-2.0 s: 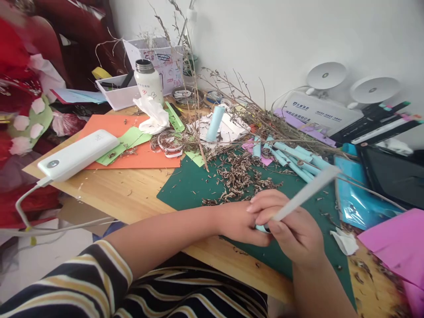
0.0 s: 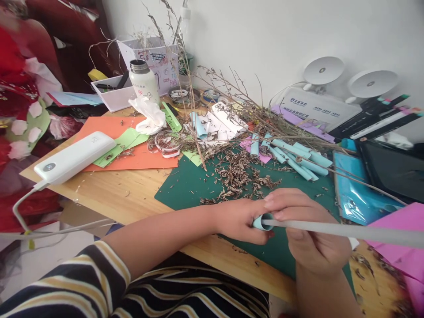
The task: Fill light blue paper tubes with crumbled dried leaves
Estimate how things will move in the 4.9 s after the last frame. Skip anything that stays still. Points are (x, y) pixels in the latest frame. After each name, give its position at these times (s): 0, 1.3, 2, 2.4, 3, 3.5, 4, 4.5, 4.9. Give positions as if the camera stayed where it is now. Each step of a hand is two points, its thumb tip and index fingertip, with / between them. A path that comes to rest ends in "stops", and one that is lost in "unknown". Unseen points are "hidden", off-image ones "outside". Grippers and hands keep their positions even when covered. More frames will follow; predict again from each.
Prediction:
long translucent glue stick: hidden hidden hidden hidden hidden hidden (398, 201) (410, 189) (326, 203)
left hand: (268, 239)/(271, 232) (267, 239)/(274, 230) (264, 239)/(280, 230) (266, 237)/(270, 230) (267, 238)/(280, 230) (265, 237)/(273, 231) (279, 259)/(268, 226) (277, 254)/(268, 227) (278, 253)/(266, 227)

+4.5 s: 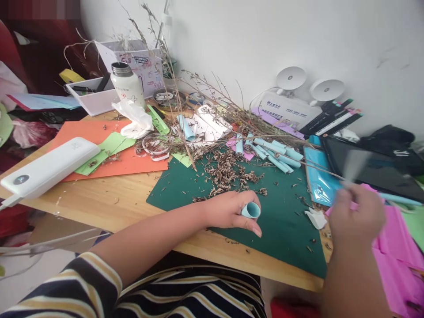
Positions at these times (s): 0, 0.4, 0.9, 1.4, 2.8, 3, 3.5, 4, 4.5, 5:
long translucent glue stick: (351, 172) (299, 190) (308, 189) stops
pinch of crumbled dried leaves: hidden hidden hidden hidden hidden (257, 178) (253, 178) (270, 174) (264, 193) (250, 202)
left hand: (263, 238)/(254, 216) (264, 238)/(253, 217) (265, 230)/(254, 212) (264, 230)/(256, 213) (263, 224)/(255, 213) (263, 224)/(254, 214) (263, 223)/(254, 213) (263, 225)/(255, 213) (264, 226)/(253, 218) (256, 223)/(248, 216)
right hand: (322, 191)/(316, 184) (285, 180)/(283, 175) (265, 190)/(263, 192) (264, 200)/(258, 201) (254, 177)/(256, 165) (249, 176)/(254, 166) (252, 176)/(249, 173) (262, 172)/(262, 168) (270, 195)/(275, 192) (264, 213)/(256, 211)

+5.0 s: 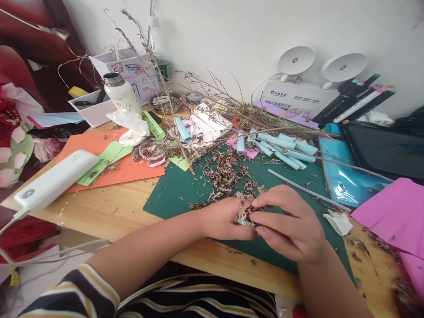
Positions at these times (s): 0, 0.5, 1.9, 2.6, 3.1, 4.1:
left hand: (257, 234)/(247, 225) (261, 236)/(255, 226) (263, 236)/(252, 224) (259, 235)/(251, 222) (265, 240)/(253, 223) (266, 239)/(255, 224)
right hand: (264, 224)/(253, 222) (252, 221)/(258, 224) (255, 217)/(257, 218) (259, 220)/(254, 221) unknown

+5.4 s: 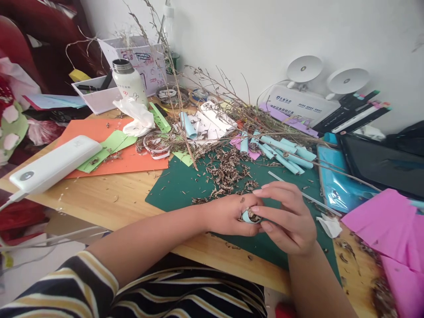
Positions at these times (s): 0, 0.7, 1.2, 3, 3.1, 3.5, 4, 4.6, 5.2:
light blue paper tube: (248, 216) (248, 214) (253, 226) (256, 217) (252, 218) (255, 227) (253, 225) (249, 213) (243, 214)
clump of crumbled dried leaves: hidden hidden hidden hidden hidden (221, 179) (232, 181) (277, 200) (254, 210)
left hand: (261, 231)/(256, 222) (264, 238)/(259, 219) (254, 243)/(255, 229) (261, 238)/(244, 220) (261, 238)/(241, 220) (261, 247)/(238, 226) (259, 242)/(239, 225) (258, 233)/(245, 222) (253, 230)/(247, 221)
right hand: (266, 219)/(255, 214) (252, 227)/(256, 220) unknown

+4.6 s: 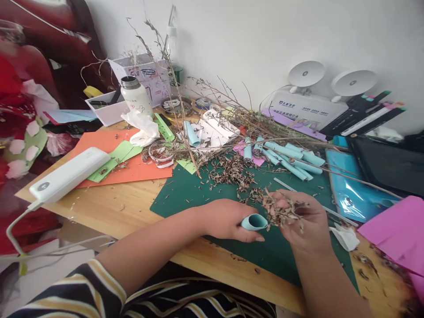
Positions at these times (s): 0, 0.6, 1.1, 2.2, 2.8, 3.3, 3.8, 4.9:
clump of crumbled dried leaves: (282, 210) (257, 221) (251, 226) (256, 228) (262, 222) (255, 221) (251, 225) (254, 226)
right hand: (285, 215)/(280, 206) (277, 233)/(258, 221) (260, 220)/(251, 216) (258, 229)/(252, 225) (268, 229)/(264, 211) (266, 222)/(263, 222) (263, 233)/(255, 227) (258, 231)/(254, 228)

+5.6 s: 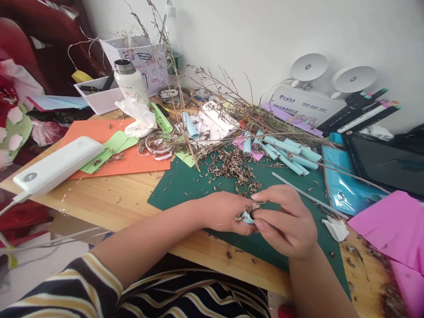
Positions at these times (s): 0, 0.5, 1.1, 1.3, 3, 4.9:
left hand: (254, 231)/(248, 222) (258, 232)/(250, 221) (257, 233)/(254, 220) (259, 233)/(251, 222) (260, 237)/(256, 223) (245, 227)/(252, 222)
right hand: (263, 217)/(256, 221) (268, 217)/(261, 206) (265, 222)/(255, 224) (278, 226)/(261, 217) (268, 234)/(256, 223) (241, 223)/(245, 225)

